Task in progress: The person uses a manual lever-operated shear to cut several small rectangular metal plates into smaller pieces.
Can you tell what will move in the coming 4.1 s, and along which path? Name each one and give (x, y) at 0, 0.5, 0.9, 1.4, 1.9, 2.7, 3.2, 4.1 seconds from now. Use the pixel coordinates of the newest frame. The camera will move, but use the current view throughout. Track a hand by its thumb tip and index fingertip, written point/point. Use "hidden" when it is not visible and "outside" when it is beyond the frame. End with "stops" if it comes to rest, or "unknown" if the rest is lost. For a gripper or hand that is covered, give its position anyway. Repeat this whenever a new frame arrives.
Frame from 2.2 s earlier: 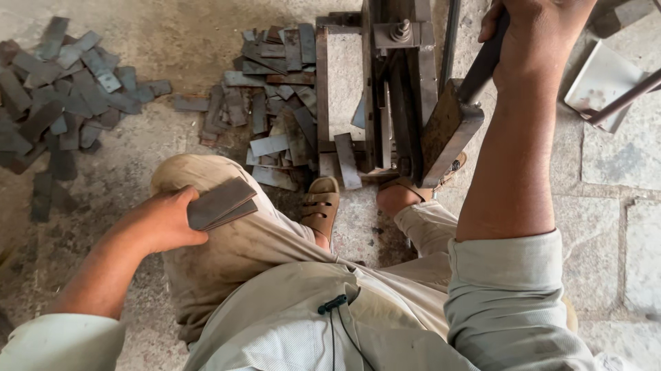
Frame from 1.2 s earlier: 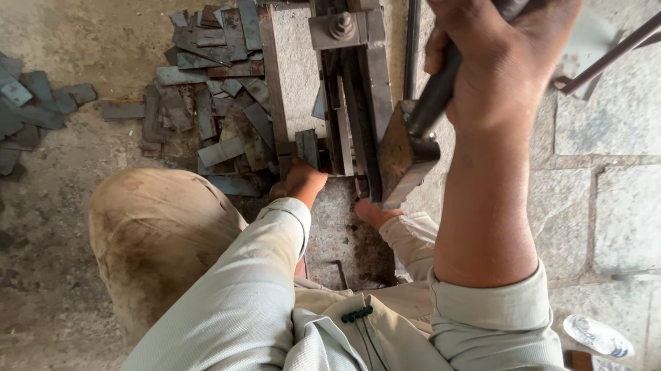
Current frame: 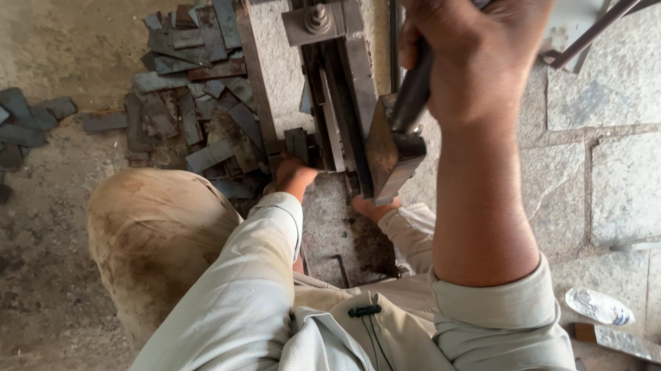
long steel shear lever: (415, 91) (437, 79) (429, 79) (432, 88) (433, 91) (429, 88) (450, 221) (448, 103)
small stack of metal plates: (296, 146) (287, 147) (284, 148) (297, 175) stops
dark grey metal plate: hidden hidden hidden (287, 125) (318, 106) (315, 89) (313, 94) (308, 95)
left hand: (314, 167)/(286, 159) (311, 167)/(278, 157) (306, 164)/(295, 165) (291, 146)/(285, 148) (320, 133)/(302, 102) (317, 114)/(298, 80) (318, 117)/(299, 85) (295, 93)/(300, 97)
right hand: outside/(416, 8) outside/(444, 7) outside/(440, 14) outside/(442, 9) outside outside (493, 193)/(513, 235) outside/(470, 29)

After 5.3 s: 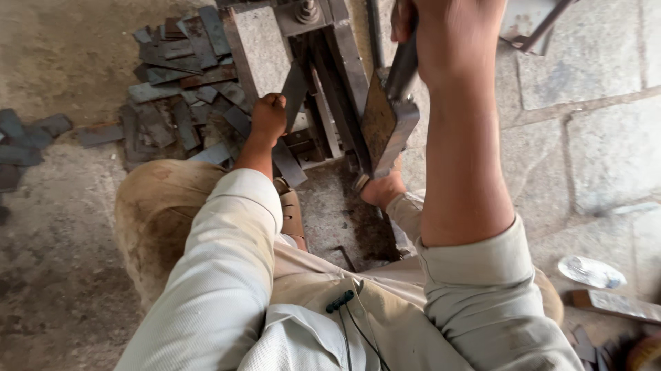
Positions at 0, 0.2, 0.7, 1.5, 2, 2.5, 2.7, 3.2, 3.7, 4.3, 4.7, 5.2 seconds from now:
long steel shear lever: (405, 64) (448, 171) (446, 111) (397, 80) (320, 27) (322, 37) (329, 35) (363, 44) (382, 69) (396, 70) (401, 72) (405, 67)
dark grey metal plate: (293, 95) (293, 93) (108, 76) outside outside outside outside outside outside hidden hidden hidden
dark grey metal plate: hidden hidden (268, 186) hidden hidden hidden hidden hidden (271, 156) (272, 153) (271, 124) (300, 106)
left hand: (283, 95)/(287, 100) (281, 94)/(286, 99) (130, 83)/(133, 96) (406, 104)/(415, 67) (341, 40)/(340, 20) (347, 49)/(346, 22) (352, 48)/(354, 27) (397, 59)/(392, 42) (286, 147)/(254, 143) (297, 173)/(254, 150) (285, 144)/(258, 130) (305, 130)/(283, 105)
right hand: outside/(409, 20) (477, 129)/(485, 139) (459, 40)/(480, 56) (411, 107)/(401, 103) (350, 140)/(355, 130) (358, 145)/(360, 130) (355, 141)/(364, 125) (427, 98)/(456, 41) outside outside outside/(399, 5) outside/(389, 3)

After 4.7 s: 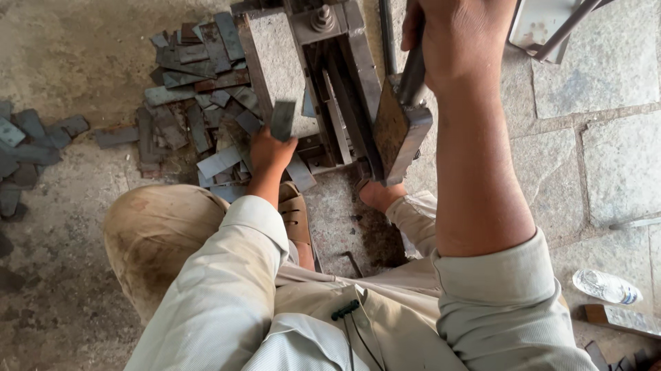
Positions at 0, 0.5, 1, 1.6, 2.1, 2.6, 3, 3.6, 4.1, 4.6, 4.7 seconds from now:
long steel shear lever: (414, 70) (418, 65) (421, 72) (449, 111) (447, 122) (426, 87) (415, 70) (413, 69) (459, 206) (420, 93) (417, 88)
dark grey metal plate: (282, 121) (309, 101) (308, 91) (292, 92) (279, 105) (288, 98) (297, 98) (299, 95) (290, 99) outside hidden
left hand: (295, 141)/(269, 127) (316, 128)/(295, 102) (317, 120)/(294, 95) (316, 116)/(297, 93) (300, 115)/(299, 116) (288, 109)/(294, 108) (296, 109)/(302, 111) (298, 105)/(305, 109) (298, 106)/(304, 112) (254, 111)/(234, 115) (279, 134)/(261, 133)
right hand: outside/(414, 1) outside outside/(426, 22) (470, 58)/(460, 102) (462, 67)/(481, 88) outside/(433, 25) outside/(412, 7) outside/(414, 8) (502, 219)/(505, 238) (424, 9)/(445, 25) (422, 5)/(443, 25)

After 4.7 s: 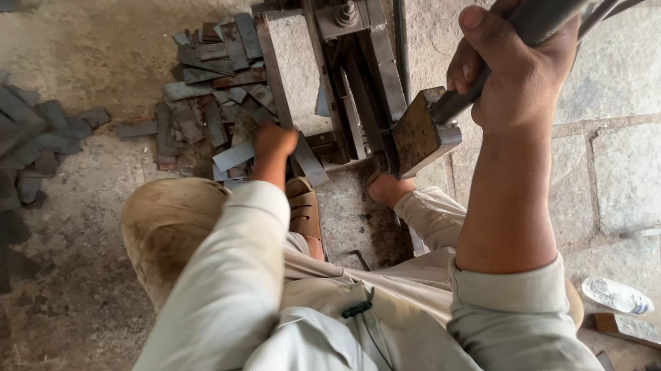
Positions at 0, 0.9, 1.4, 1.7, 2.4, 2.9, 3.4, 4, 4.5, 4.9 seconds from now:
long steel shear lever: (463, 95) (457, 63) (452, 62) (454, 72) (454, 74) (453, 70) (479, 135) (484, 217) (476, 115) (459, 86)
blue-grey metal plate: (307, 158) (298, 149) (294, 145) (290, 138) (321, 103) (324, 92) (325, 91) (327, 92) (314, 98) (316, 97)
left hand: (288, 129)/(270, 128) (313, 157)/(292, 164) (318, 163)/(280, 155) (310, 145)/(294, 159) (327, 124)/(304, 99) (330, 114)/(309, 89) (332, 114)/(313, 91) (336, 114)/(313, 89) (305, 105)/(310, 102) (309, 100)/(316, 103)
right hand: (478, 13)/(497, 34) outside/(458, 0) outside/(457, 4) outside/(459, 12) outside/(458, 11) outside/(462, 21) (512, 66)/(522, 98) (527, 223)/(527, 244) (493, 53)/(513, 77) outside/(482, 32)

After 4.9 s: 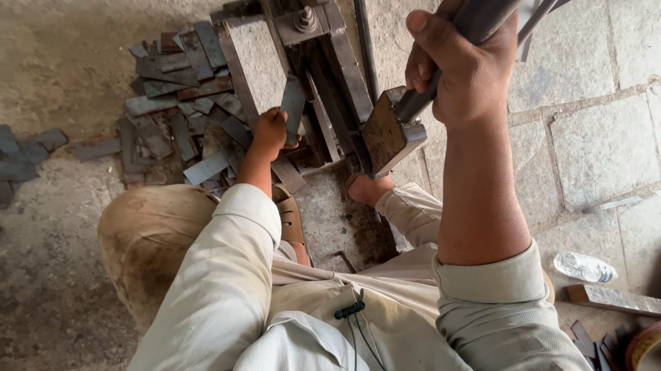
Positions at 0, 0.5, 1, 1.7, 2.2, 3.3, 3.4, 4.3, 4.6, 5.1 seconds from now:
long steel shear lever: (423, 95) (421, 84) (411, 85) (449, 150) (414, 87) (406, 76) (407, 76) (444, 177) (459, 218) (433, 118)
blue-grey metal plate: (292, 109) (294, 108) (294, 106) (225, 83) hidden hidden hidden hidden hidden hidden
brownish-grey metal plate: (287, 172) (287, 172) (287, 172) (287, 172) (276, 154) (297, 122) (296, 116) (297, 96) (296, 103) (290, 119)
left hand: (285, 112)/(293, 115) (285, 108)/(294, 111) (287, 107)/(295, 111) (214, 98)/(218, 101) (276, 138)/(247, 144) (302, 147)/(276, 114) (302, 138)/(276, 105) (307, 121)/(283, 86) (308, 125)/(283, 93) (287, 118)/(290, 115)
right hand: (418, 12)/(438, 42) outside/(419, 27) (435, 23)/(432, 55) (474, 103)/(488, 125) outside/(417, 15) outside/(401, 18) outside/(401, 21) unknown

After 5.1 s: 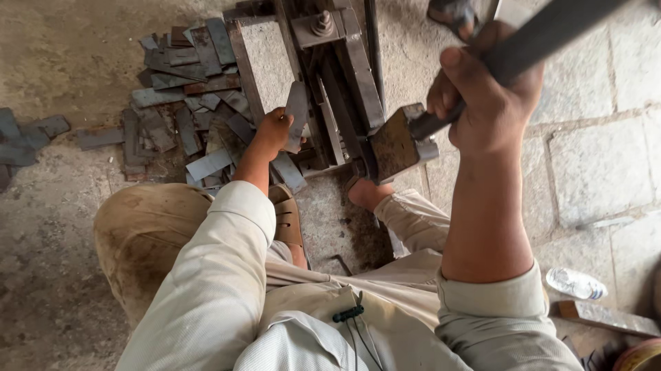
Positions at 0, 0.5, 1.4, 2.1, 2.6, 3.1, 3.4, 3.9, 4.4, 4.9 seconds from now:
long steel shear lever: (444, 115) (427, 86) (466, 245) (417, 67) (427, 62) (419, 65) (419, 61) (418, 65) (417, 63) (461, 210)
brownish-grey metal plate: (295, 115) (301, 101) (307, 117) hidden hidden hidden hidden hidden hidden hidden
blue-grey metal plate: (289, 171) (289, 171) (289, 171) (289, 171) (281, 150) (292, 117) (303, 101) (307, 87) stops
left hand: (292, 114)/(295, 112) (294, 107)/(297, 108) (298, 110)/(302, 111) (209, 101)/(189, 112) (301, 161)/(268, 163) (301, 134)/(276, 115) (310, 121)/(286, 92) (312, 108)/(291, 78) (312, 106)/(289, 77) (317, 108)/(294, 79)
right hand: (456, 53)/(473, 75) (429, 6)/(443, 30) (512, 260)/(504, 270) outside outside outside/(417, 4) outside/(416, 3) outside/(414, 5) outside/(416, 4) (499, 197)/(507, 219)

